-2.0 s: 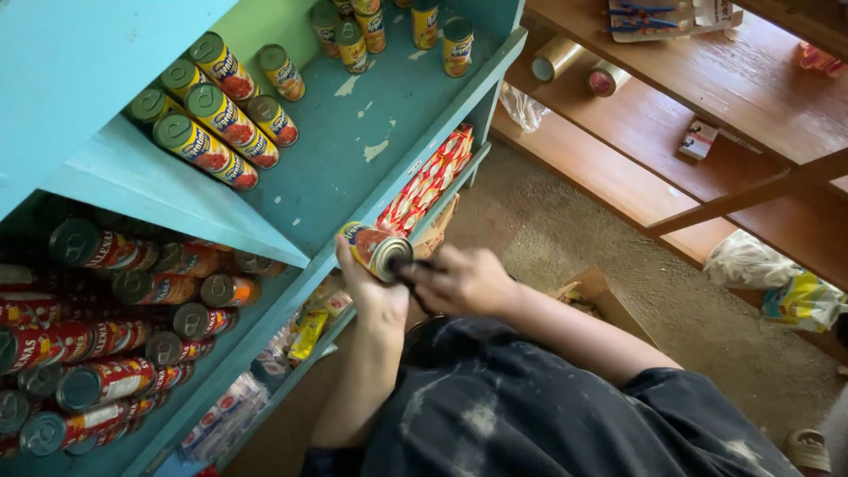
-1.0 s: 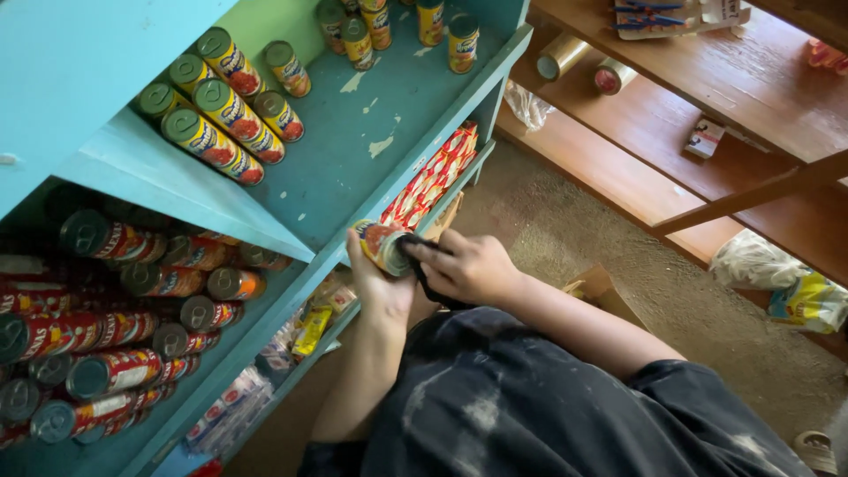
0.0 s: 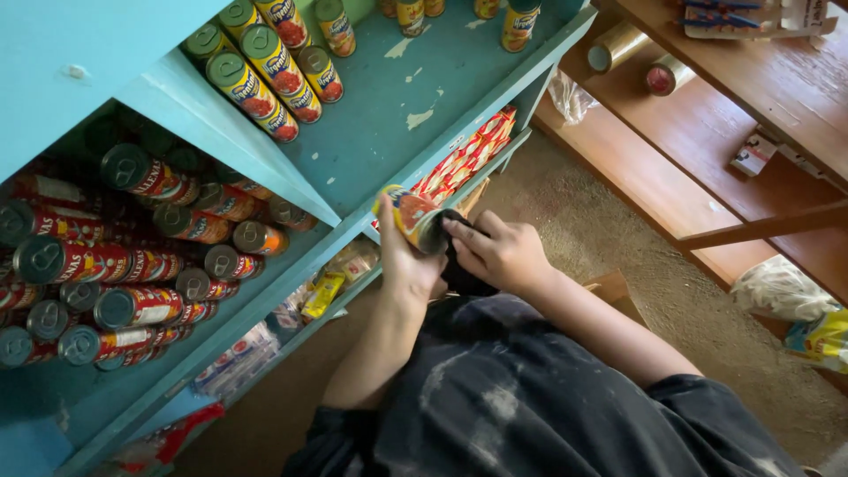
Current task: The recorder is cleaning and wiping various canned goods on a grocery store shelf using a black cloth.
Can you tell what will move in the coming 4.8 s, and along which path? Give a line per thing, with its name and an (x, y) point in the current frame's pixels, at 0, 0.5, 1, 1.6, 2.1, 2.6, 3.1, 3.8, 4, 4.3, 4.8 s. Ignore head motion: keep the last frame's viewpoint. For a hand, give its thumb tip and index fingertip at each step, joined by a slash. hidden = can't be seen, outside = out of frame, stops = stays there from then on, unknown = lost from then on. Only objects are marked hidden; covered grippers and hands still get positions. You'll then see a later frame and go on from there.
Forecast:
yellow can with red food picture: (413, 219) (404, 210) (414, 190) (435, 136) (452, 155) (458, 181) (373, 72) (314, 27) (314, 23) stops
black cloth: (460, 262) (436, 261) (453, 209) (495, 106) (477, 28) (482, 83) stops
left hand: (375, 194)/(416, 198) (368, 187)/(403, 192) (377, 169)/(421, 175) (390, 138)/(424, 140) (421, 185)/(414, 178) (462, 187)/(418, 197) (450, 225)/(454, 238) (484, 286)/(480, 288) (484, 285)/(480, 288) (487, 291)/(485, 294) (490, 284)/(486, 287)
right hand: (454, 242)/(449, 224) (435, 261)/(425, 246) (456, 211)/(447, 193) (482, 147)/(468, 133) outside (469, 166)/(401, 157) (384, 114)/(354, 83) (323, 59)/(313, 13) (321, 57)/(312, 7) (322, 58)/(318, 4) (318, 65)/(313, 16)

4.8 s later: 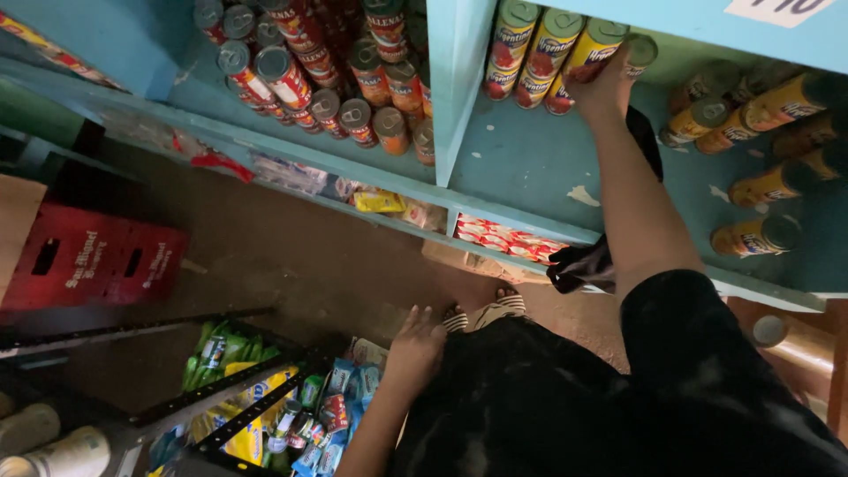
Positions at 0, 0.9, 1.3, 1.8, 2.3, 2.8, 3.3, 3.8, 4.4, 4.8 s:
yellow can with red food picture: (595, 48) (595, 51) (597, 54) (594, 53) (586, 64) stops
yellow can with orange food picture: (754, 237) (754, 237) (754, 237) (754, 237) (754, 237) (754, 237) (786, 236) (818, 234) (804, 240) (793, 258)
left hand: (441, 339)/(437, 337) (438, 348)/(440, 334) (436, 348)/(436, 340) (440, 349)/(439, 339) (437, 344)/(437, 339) (439, 347)/(433, 342) (465, 345)/(463, 330) (518, 353)/(508, 352) (507, 341)/(502, 327) (480, 322)/(498, 294)
right hand: (565, 74)/(609, 43) (565, 73)/(606, 53) (567, 76)/(611, 53) (567, 75)/(609, 45) (598, 170)/(623, 125) (800, 208)/(837, 195) (718, 206)/(774, 187) (725, 209)/(777, 197) (712, 239)/(740, 207) (685, 268)/(690, 256)

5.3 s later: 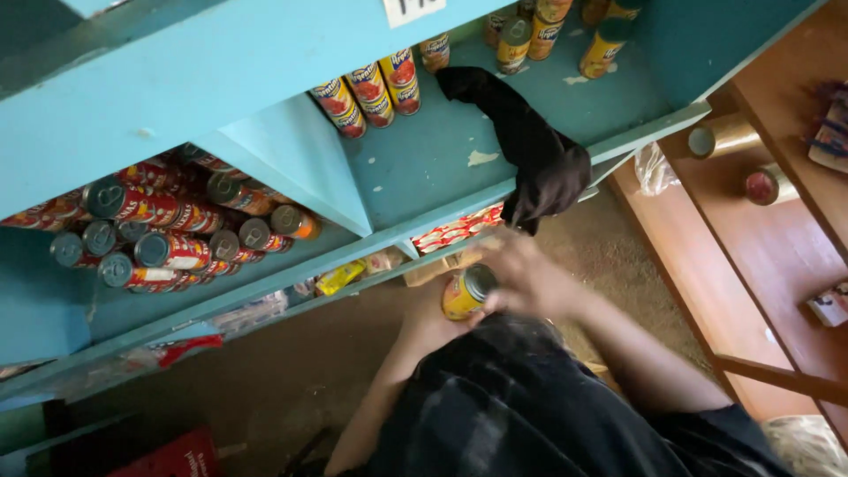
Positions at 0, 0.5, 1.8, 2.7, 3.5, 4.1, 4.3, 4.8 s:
black cloth: (534, 148) (500, 157) (444, 324) (440, 325) (461, 323) (456, 315) stops
yellow can with orange food picture: (468, 291) (397, 313) (422, 306) (422, 297) (432, 310) (425, 297) (422, 297) (431, 295)
left hand: (479, 319)/(464, 280) (427, 328)/(395, 301) (428, 321)/(426, 284) (421, 307)/(425, 271) (432, 314)/(436, 282) (434, 294)/(432, 269) (426, 292)/(425, 268) (432, 306)/(434, 272)
right hand: (483, 309)/(473, 249) (512, 167)/(531, 157) (448, 293)/(458, 290) (446, 316)/(454, 316) (472, 281)/(479, 282) (462, 292)/(475, 287) (457, 287)/(471, 280) (462, 289)/(472, 288)

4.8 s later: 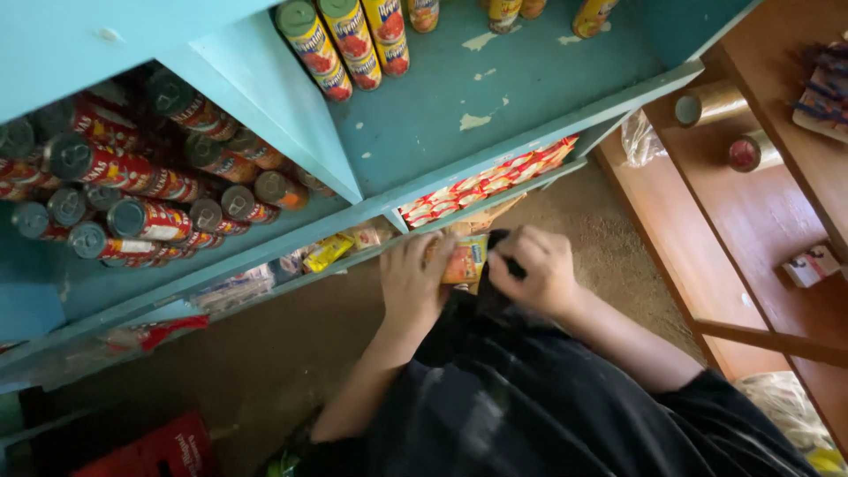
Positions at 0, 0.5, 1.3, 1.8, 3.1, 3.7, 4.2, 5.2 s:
black cloth: (498, 274) (507, 264) (540, 282) (622, 320) (677, 357) (658, 361) (671, 357) (666, 371)
yellow can with orange food picture: (460, 261) (468, 261) (515, 239) (592, 271) (634, 317) (618, 312) (621, 320) (622, 320)
left hand: (453, 277)/(457, 240) (451, 259)/(465, 240) (513, 245)/(525, 215) (582, 284)/(605, 247) (612, 316)/(662, 296) (601, 314)/(641, 288) (603, 320)/(648, 300) (597, 319)/(651, 306)
right hand: (489, 255)/(500, 254) (502, 229)/(510, 228) (550, 254)/(552, 252) (631, 295)/(647, 290) (701, 321)/(713, 326) (663, 336)/(681, 340) (693, 329)/(707, 334) (704, 332)/(703, 343)

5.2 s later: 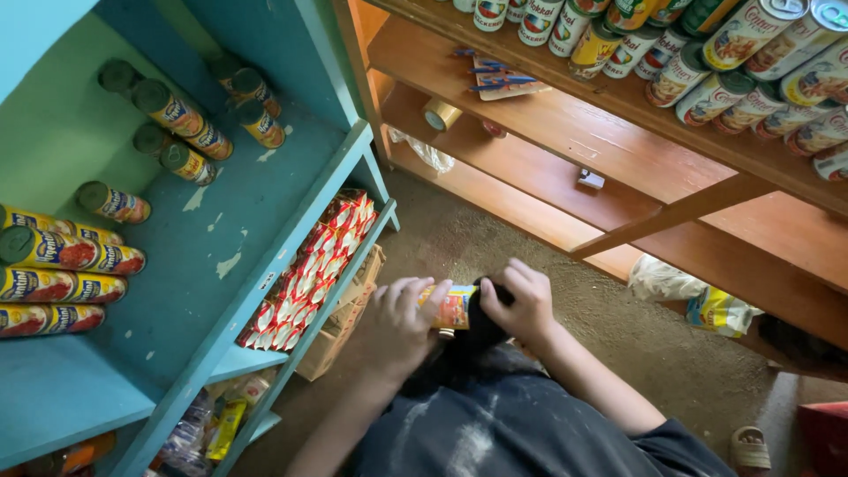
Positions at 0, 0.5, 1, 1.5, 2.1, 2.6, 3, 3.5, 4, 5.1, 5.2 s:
yellow can with orange food picture: (448, 306) (441, 299) (445, 302) (446, 311) (447, 307) (445, 309) (450, 314) (450, 311) (454, 315) (449, 290) (449, 289)
left hand: (437, 316)/(452, 283) (439, 312)/(441, 274) (449, 320)/(445, 281) (442, 322)/(447, 287) (436, 320)/(445, 284) (434, 324)/(445, 287) (439, 325)/(451, 293) (446, 324)/(453, 284) (447, 330)/(459, 288) (442, 302)/(448, 267) (444, 306)/(446, 274)
right hand: (482, 281)/(494, 287) (475, 290)/(487, 296) (471, 301)/(485, 305) (478, 284)/(491, 288) (478, 291)/(491, 296) (478, 283)/(490, 290) (488, 289)/(498, 295) (481, 322)/(494, 328) (498, 289)/(505, 290) (484, 279)/(499, 291) (480, 280)/(494, 290)

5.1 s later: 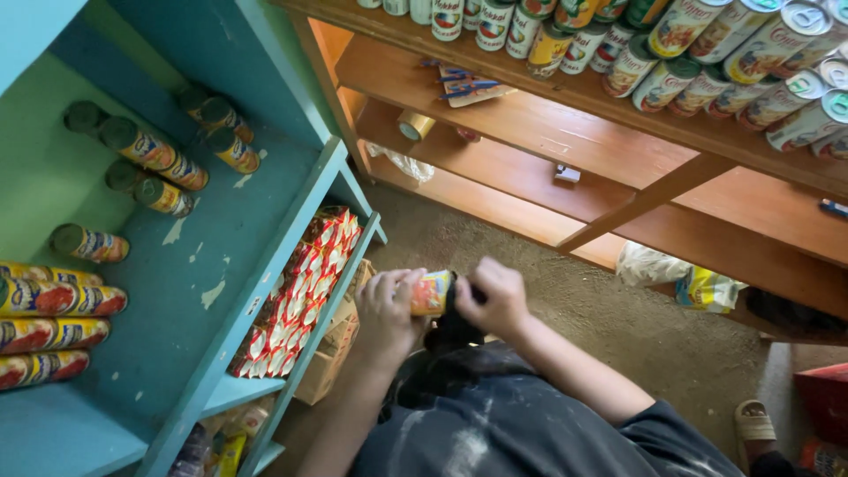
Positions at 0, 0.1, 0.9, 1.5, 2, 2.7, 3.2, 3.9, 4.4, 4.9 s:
yellow can with orange food picture: (428, 294) (429, 293) (424, 302) (431, 315) (423, 305) (420, 301) (424, 307) (427, 310) (424, 307) (422, 302)
left hand: (422, 307)/(424, 271) (426, 310)/(424, 278) (419, 314)/(420, 281) (430, 330)/(431, 288) (423, 323)/(422, 281) (429, 315)/(421, 275) (429, 323)/(425, 284) (425, 332)/(429, 289) (419, 313)/(422, 283) (425, 322)/(420, 285)

